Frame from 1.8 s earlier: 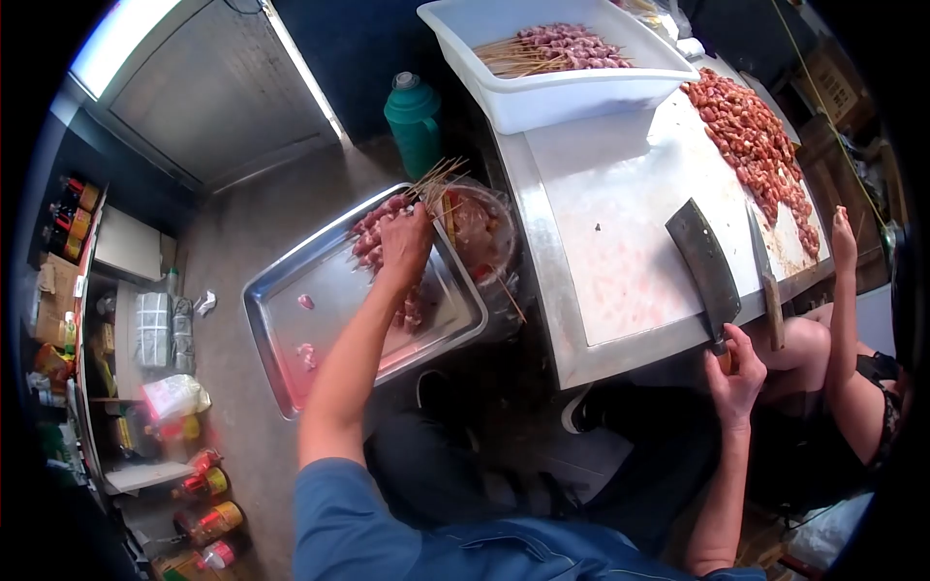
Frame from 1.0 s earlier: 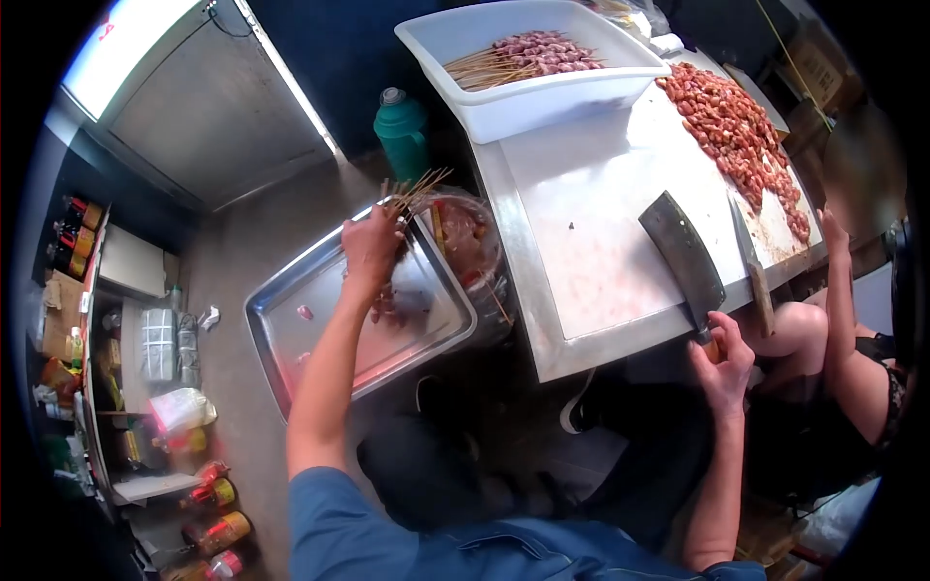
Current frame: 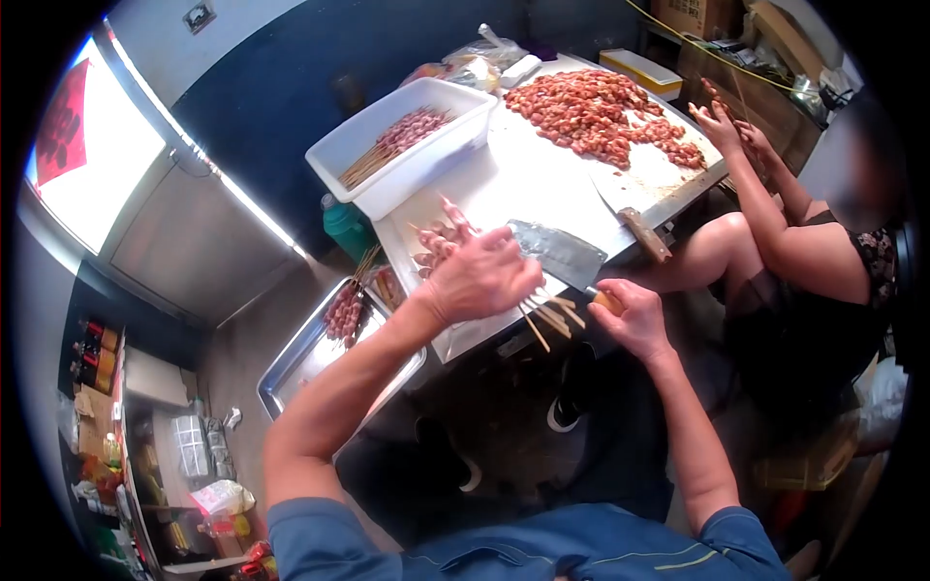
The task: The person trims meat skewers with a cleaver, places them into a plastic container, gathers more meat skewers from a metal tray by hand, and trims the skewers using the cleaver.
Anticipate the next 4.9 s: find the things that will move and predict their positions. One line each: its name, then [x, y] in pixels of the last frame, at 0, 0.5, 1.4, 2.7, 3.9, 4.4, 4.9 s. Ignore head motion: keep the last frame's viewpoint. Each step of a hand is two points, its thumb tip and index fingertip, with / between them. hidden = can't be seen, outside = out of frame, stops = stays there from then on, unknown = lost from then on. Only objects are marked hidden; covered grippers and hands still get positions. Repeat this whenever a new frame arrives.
bunch of meat skewers: [453, 247] [486, 267] [491, 282] [436, 204] [481, 300] stops
left hand: [524, 273]/[521, 273] [537, 320]/[547, 312] [502, 351]/[507, 363] [491, 234]/[498, 242] [502, 330]/[523, 330] [484, 333]/[502, 333] [475, 339]/[497, 337]
right hand: [595, 305]/[603, 286] [595, 318]/[591, 310] [535, 346]/[525, 356] [522, 423]/[521, 419] [560, 377]/[547, 384] [543, 370]/[528, 381] [514, 359]/[505, 372]

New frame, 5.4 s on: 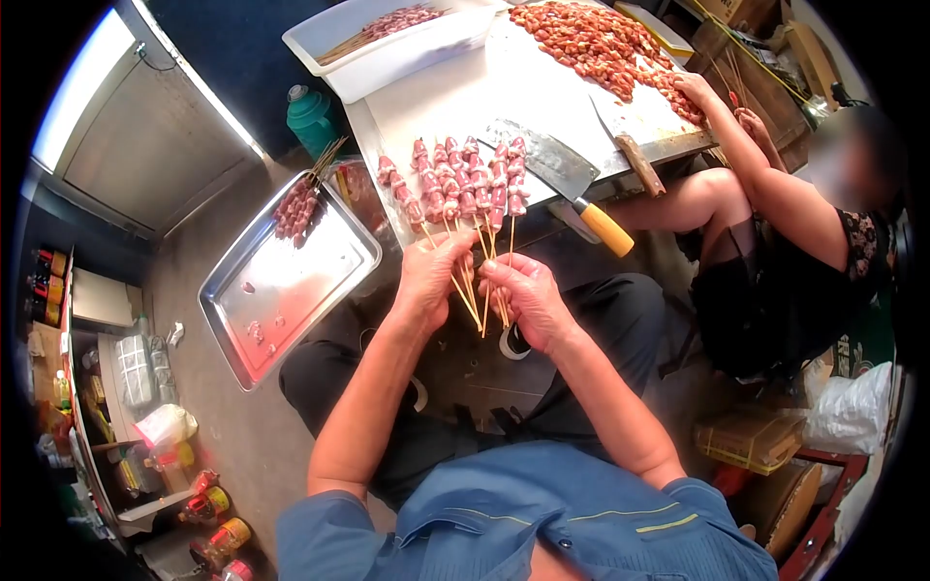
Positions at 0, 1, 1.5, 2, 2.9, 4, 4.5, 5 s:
bunch of meat skewers: [456, 192] [465, 191] [464, 187] [465, 187] [456, 175] [453, 163] [462, 169] [460, 176]
cleaver with yellow wooden handle: [557, 167] [557, 167] [557, 167] [557, 167] [601, 170] [578, 206] [582, 212] [569, 123]
left hand: [468, 235]/[473, 237] [504, 235]/[519, 259] [508, 229]/[517, 241] [502, 234]/[516, 241] [501, 215]/[519, 219] [508, 193]/[526, 197] [501, 216]/[514, 225] [496, 234]/[506, 245]
right hand: [491, 262]/[487, 272] [509, 278]/[494, 287] [508, 286]/[521, 253] [510, 288]/[519, 255] [622, 233]/[626, 206] [520, 280]/[555, 249] [557, 285]/[568, 266] [595, 161]/[596, 190]

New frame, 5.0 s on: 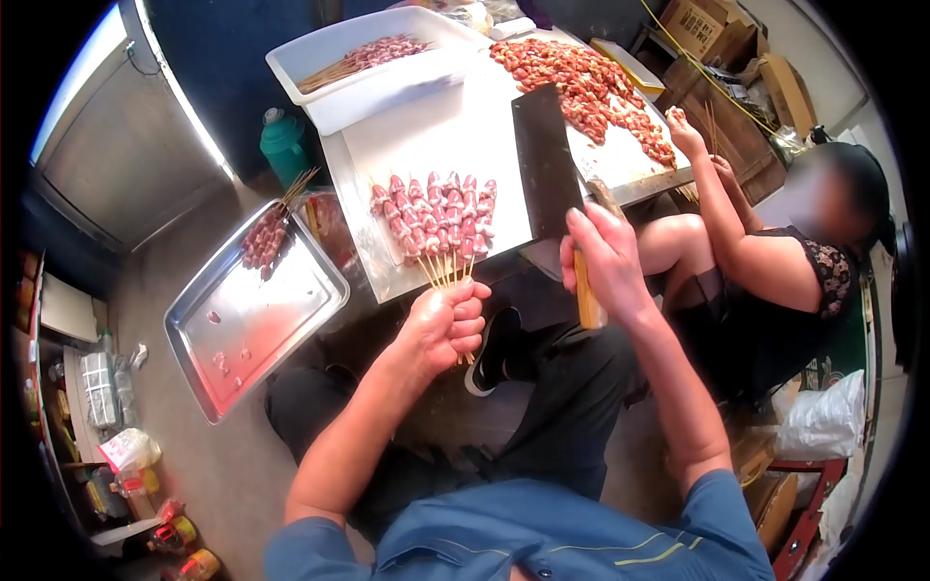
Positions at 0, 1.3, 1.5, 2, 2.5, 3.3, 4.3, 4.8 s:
cleaver with yellow wooden handle: [549, 174] [503, 165] [535, 214] [508, 186] [494, 155] [519, 210] [502, 182] [548, 250]
right hand: [574, 213]/[572, 241] [542, 184]/[546, 207] [572, 225]/[585, 250] [543, 200]/[555, 221] [537, 172]/[544, 195] [564, 218]/[580, 243] [556, 202]/[568, 231] [601, 263]/[619, 294]

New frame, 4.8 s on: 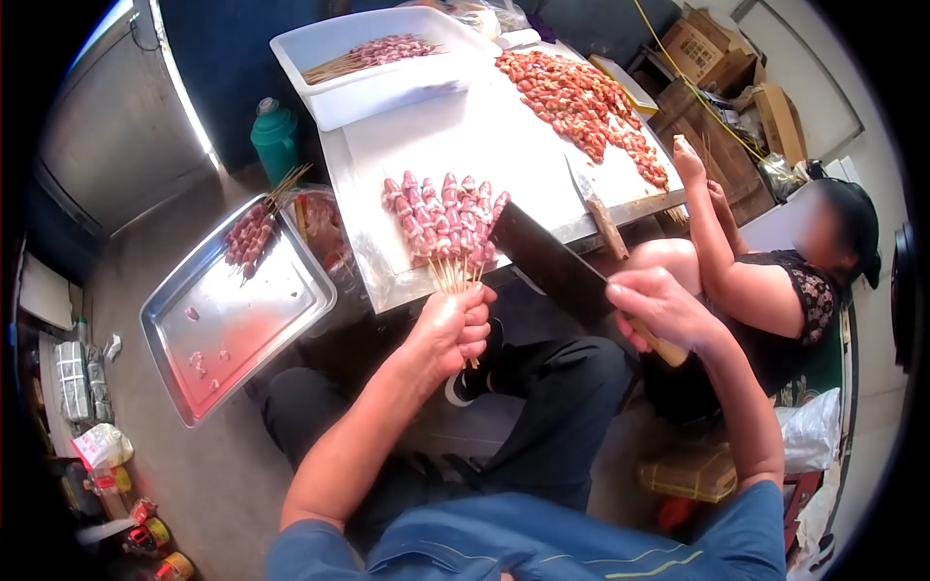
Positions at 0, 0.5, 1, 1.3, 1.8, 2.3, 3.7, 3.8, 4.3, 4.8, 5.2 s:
cleaver with yellow wooden handle: [559, 269] [552, 260] [469, 193] [539, 237] [518, 223] [458, 192] [484, 209] [512, 219] [481, 198] [439, 198] [527, 229]
right hand: [609, 284]/[623, 315] [598, 275]/[612, 304] [509, 197]/[527, 225] [593, 248]/[611, 279] [563, 223]/[589, 253] [503, 200]/[528, 226] [530, 213]/[562, 242] [561, 221]/[592, 252] [524, 201]/[557, 228] [489, 196]/[514, 223] [585, 240]/[610, 270]

